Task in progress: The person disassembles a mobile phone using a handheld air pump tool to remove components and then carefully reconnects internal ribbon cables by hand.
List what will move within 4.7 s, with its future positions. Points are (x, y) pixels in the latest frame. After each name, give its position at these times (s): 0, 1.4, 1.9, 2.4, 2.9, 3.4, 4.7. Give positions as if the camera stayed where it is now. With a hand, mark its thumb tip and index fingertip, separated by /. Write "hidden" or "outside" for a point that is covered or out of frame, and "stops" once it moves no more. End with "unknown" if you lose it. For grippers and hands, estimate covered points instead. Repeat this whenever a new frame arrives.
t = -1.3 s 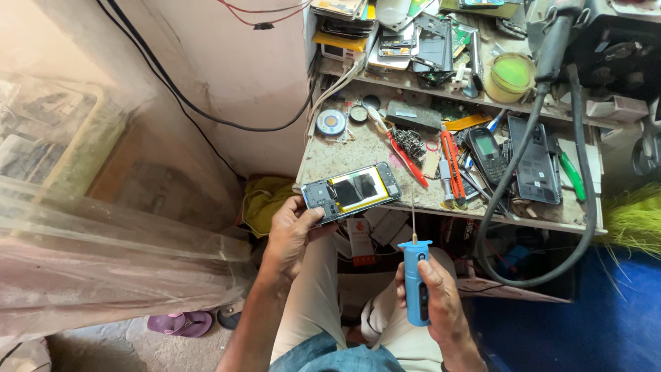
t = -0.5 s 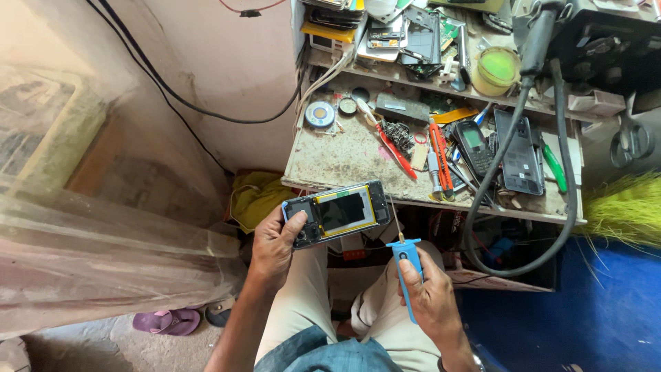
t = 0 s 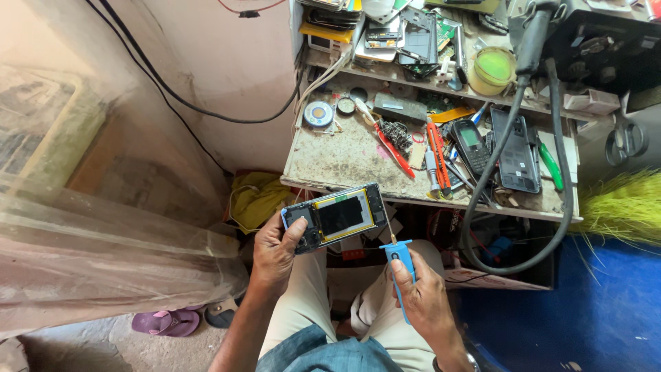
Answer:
opened smartphone with exposed battery: (336, 216) (337, 221) (336, 222) (337, 223) (338, 229) (336, 228) (339, 176)
blue rotary tool with metal rod: (402, 277) (398, 272) (400, 272) (397, 273) (399, 274) (419, 273) (392, 316)
left hand: (301, 221)/(308, 216) (303, 227)/(309, 219) (301, 228)/(308, 220) (303, 230)/(310, 222) (304, 235)/(311, 229) (300, 233)/(307, 223) (342, 281)/(348, 266)
right hand: (394, 262)/(395, 253) (387, 265)/(393, 253) (390, 268)/(398, 251) (388, 268)/(400, 252) (390, 269)/(399, 255) (411, 268)/(415, 255) (383, 329)/(375, 308)

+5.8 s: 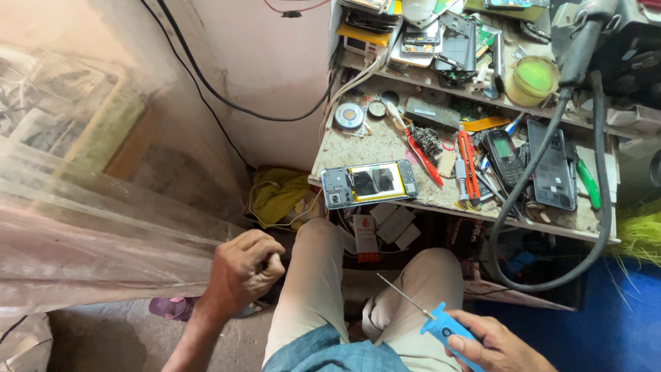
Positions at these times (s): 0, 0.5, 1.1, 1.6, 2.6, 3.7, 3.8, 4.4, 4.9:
blue rotary tool with metal rod: (452, 334) (426, 326) (430, 332) (454, 323) (390, 253) (384, 238) (386, 239) (377, 239) (364, 241)
left hand: (282, 258)/(284, 253) (351, 269)/(354, 260) (339, 296)/(344, 290) (307, 229)/(297, 218) (350, 206)/(356, 198) (352, 206)/(357, 200) stops
right hand: (449, 342)/(435, 330) (421, 325)/(404, 316) (426, 340)/(406, 323) (453, 324)/(434, 308) (382, 256)/(383, 241) (374, 237)/(383, 222) (375, 240)/(385, 223) (367, 239)/(378, 218) (354, 243)/(366, 221)

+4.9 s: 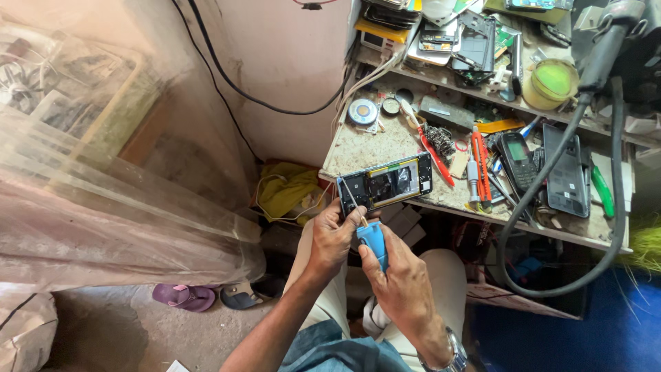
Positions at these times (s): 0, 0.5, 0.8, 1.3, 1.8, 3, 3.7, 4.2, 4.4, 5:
blue rotary tool with metal rod: (374, 246) (378, 247) (376, 246) (376, 244) (372, 246) (418, 291) (440, 345) (499, 345) (462, 346) (449, 362)
left hand: (362, 209)/(366, 208) (361, 209)/(366, 205) (362, 209)/(368, 208) (363, 209)/(368, 206) (363, 210)/(370, 204) (355, 213)/(340, 195) (360, 319)/(360, 302) (270, 258)/(272, 256) (352, 309)/(359, 285) (370, 345)/(362, 328)
right hand: (364, 247)/(377, 226) (368, 249)/(387, 224) (367, 247)/(385, 222) (366, 248)/(387, 222) (362, 250)/(381, 221) (408, 288)/(403, 270) (438, 353)/(418, 333) (507, 346)/(480, 334) (468, 355)/(446, 337) (459, 365)/(442, 349)

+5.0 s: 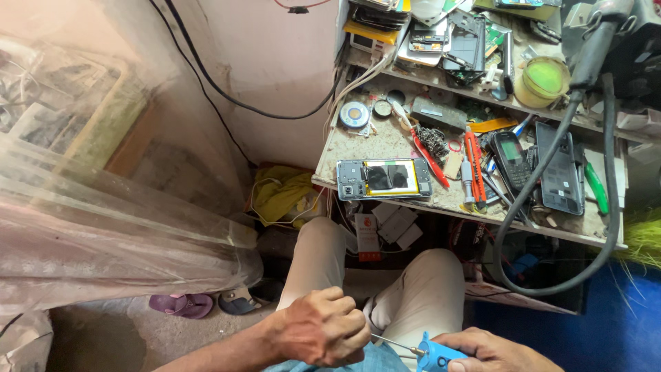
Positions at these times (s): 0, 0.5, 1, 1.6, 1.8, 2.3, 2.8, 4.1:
opened smartphone with exposed battery: (383, 179) (383, 179) (383, 179) (382, 183) (368, 188) (350, 266) (346, 286) (350, 295)
blue rotary tool with metal rod: (444, 359) (498, 353) (479, 349) (471, 353) (474, 352) (448, 337) (434, 312) (445, 307)
left hand: (364, 345)/(357, 328) (273, 277)/(275, 274) (302, 236)/(293, 229) (354, 199)/(361, 193) (335, 203)/(340, 194) (336, 232)/(341, 222) (353, 259)/(348, 239) (356, 271)/(353, 241)
right hand: (454, 361)/(437, 345) (510, 355)/(480, 340) (495, 351)/(456, 338) (486, 353)/(450, 338) (489, 354)/(454, 337) (452, 329)/(427, 308) (425, 322)/(427, 289) (437, 319)/(444, 280)

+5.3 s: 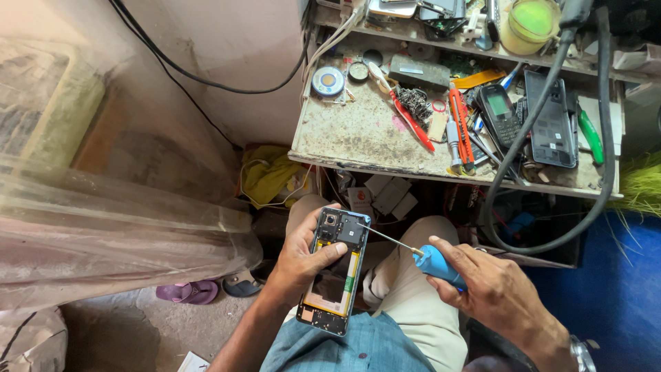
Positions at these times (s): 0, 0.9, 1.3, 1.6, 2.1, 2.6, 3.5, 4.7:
opened smartphone with exposed battery: (335, 270) (341, 267) (340, 267) (338, 267) (339, 265) (332, 256) (315, 219) (323, 158)
blue rotary tool with metal rod: (440, 267) (410, 273) (406, 269) (411, 268) (419, 267) (424, 267) (450, 286) (514, 293)
left hand: (342, 248)/(339, 210) (348, 244)/(328, 203) (347, 244)/(325, 203) (347, 243)/(325, 203) (347, 241)/(330, 203) (334, 227)/(319, 196) (305, 201)/(295, 184) (313, 159)/(296, 137)
right hand: (432, 281)/(435, 237) (401, 283)/(409, 243) (394, 278)/(405, 238) (399, 277)/(410, 239) (406, 276)/(416, 241) (412, 274)/(426, 240) (456, 270)/(437, 261) (543, 272)/(488, 253)

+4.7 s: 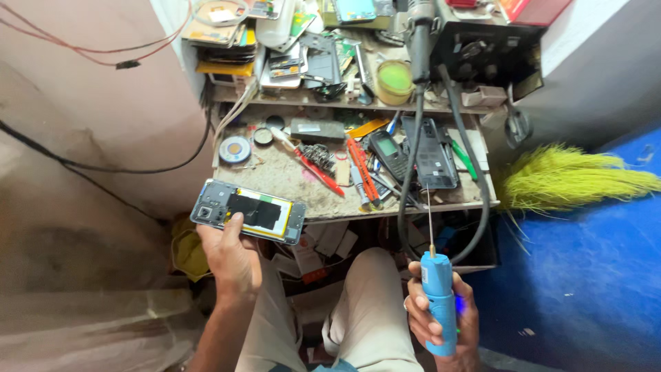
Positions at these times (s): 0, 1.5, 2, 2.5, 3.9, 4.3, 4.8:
opened smartphone with exposed battery: (249, 212) (246, 254) (241, 263) (271, 165) (291, 194) stops
blue rotary tool with metal rod: (439, 300) outside outside hidden hidden hidden hidden
small silver screwdriver: (358, 184) (358, 184) (358, 184) (358, 184) (358, 184) (358, 184) (372, 155)
left hand: (238, 216)/(217, 198) (239, 256)/(209, 228) (235, 274)/(213, 244) (266, 185)/(242, 154) (277, 235)/(269, 219) (253, 236)/(245, 222) (320, 161)/(321, 146)
right hand: (457, 274)/(411, 269) outside outside outside (348, 225)/(351, 221) (364, 192)/(382, 192) (381, 174)/(390, 176)

